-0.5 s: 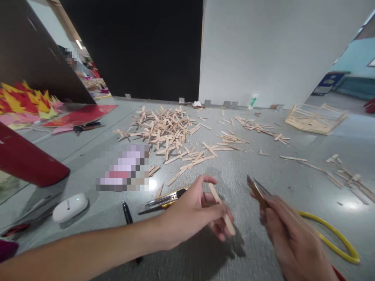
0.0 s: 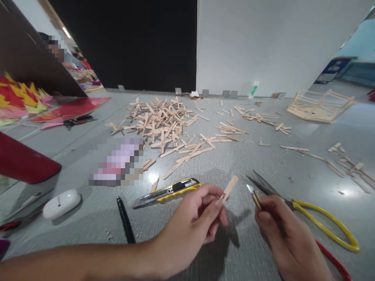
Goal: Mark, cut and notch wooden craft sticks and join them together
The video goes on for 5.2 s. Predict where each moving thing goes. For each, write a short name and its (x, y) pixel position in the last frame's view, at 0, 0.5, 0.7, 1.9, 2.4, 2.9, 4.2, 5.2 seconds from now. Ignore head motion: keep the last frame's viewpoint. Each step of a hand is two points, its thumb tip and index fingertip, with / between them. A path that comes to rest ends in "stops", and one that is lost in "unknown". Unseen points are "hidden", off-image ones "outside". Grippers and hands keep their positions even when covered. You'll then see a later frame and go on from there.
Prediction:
wooden craft stick: (226, 195) (236, 214) (238, 215) (220, 194) (220, 194) (219, 195) (218, 191) (218, 194)
slim gold and black craft knife: (258, 203) (249, 221) (249, 217) (244, 225) (243, 225) (242, 228) (247, 229) (246, 233)
left hand: (226, 198)/(226, 200) (228, 205)/(233, 221) (227, 204)/(231, 222) (212, 203)/(211, 209) (209, 205)/(210, 209) (199, 213)/(212, 209) (205, 206)/(210, 206) (208, 203)/(210, 207)
right hand: (254, 208)/(254, 215) (246, 217)/(240, 232) (248, 215)/(241, 221) (242, 225)/(227, 201) (239, 223)/(223, 200) (231, 220)/(215, 200) (229, 213)/(212, 198) (230, 218)/(213, 203)

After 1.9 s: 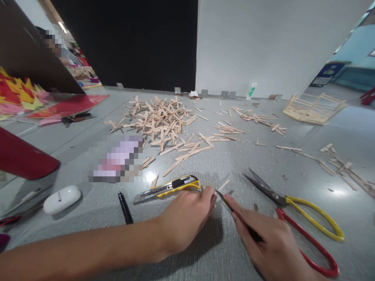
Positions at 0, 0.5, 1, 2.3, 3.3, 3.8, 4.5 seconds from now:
left hand: (210, 199)/(209, 205) (207, 201)/(208, 205) (197, 209)/(209, 205) (202, 202)/(207, 202) (206, 200)/(207, 203) unknown
right hand: (237, 219)/(224, 197) (235, 217)/(220, 196) (228, 214)/(213, 196) (226, 208)/(210, 194) (226, 213)/(211, 199) (223, 208)/(208, 195) (238, 219)/(218, 195)

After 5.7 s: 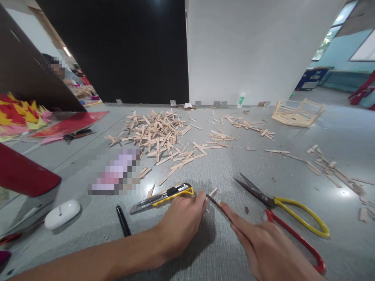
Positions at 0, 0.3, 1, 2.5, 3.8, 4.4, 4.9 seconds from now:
wooden craft stick: (209, 196) (210, 197) (209, 197) (226, 212) (224, 214) (222, 212) (223, 222)
slim gold and black craft knife: (226, 215) (220, 210) (218, 211) (229, 188) stops
left hand: (200, 203)/(201, 209) (199, 203)/(201, 207) (201, 203)/(201, 211) (224, 216)/(222, 224) (210, 234)/(221, 214) (206, 199)/(205, 210) (225, 215)/(228, 225)
right hand: (241, 226)/(219, 206) (234, 224)/(213, 200) (250, 254)/(220, 206) (226, 210)/(222, 221) (221, 208)/(228, 233) (224, 206)/(230, 230) (222, 207)/(227, 230)

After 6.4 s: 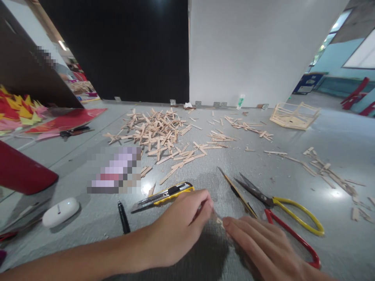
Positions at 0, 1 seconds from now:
wooden craft stick: (219, 220) (228, 223)
left hand: (214, 200)/(209, 220) (226, 227)/(223, 234)
right hand: (247, 254)/(222, 232) (230, 221)/(237, 241)

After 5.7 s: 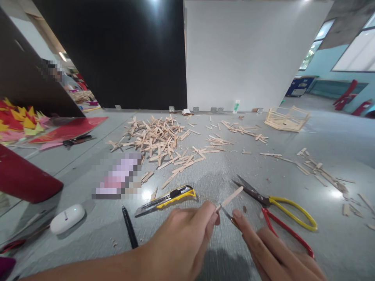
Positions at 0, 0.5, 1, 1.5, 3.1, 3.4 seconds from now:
wooden craft stick: (224, 203) (222, 203) (215, 206) (211, 203) (229, 227) (220, 208)
slim gold and black craft knife: hidden hidden (234, 220) (244, 222) (247, 235) (256, 221)
left hand: (211, 219)/(215, 235) (212, 213)/(210, 230) (223, 213)/(221, 196) (225, 213)/(218, 230) (228, 256)/(226, 269) (222, 220)/(216, 240)

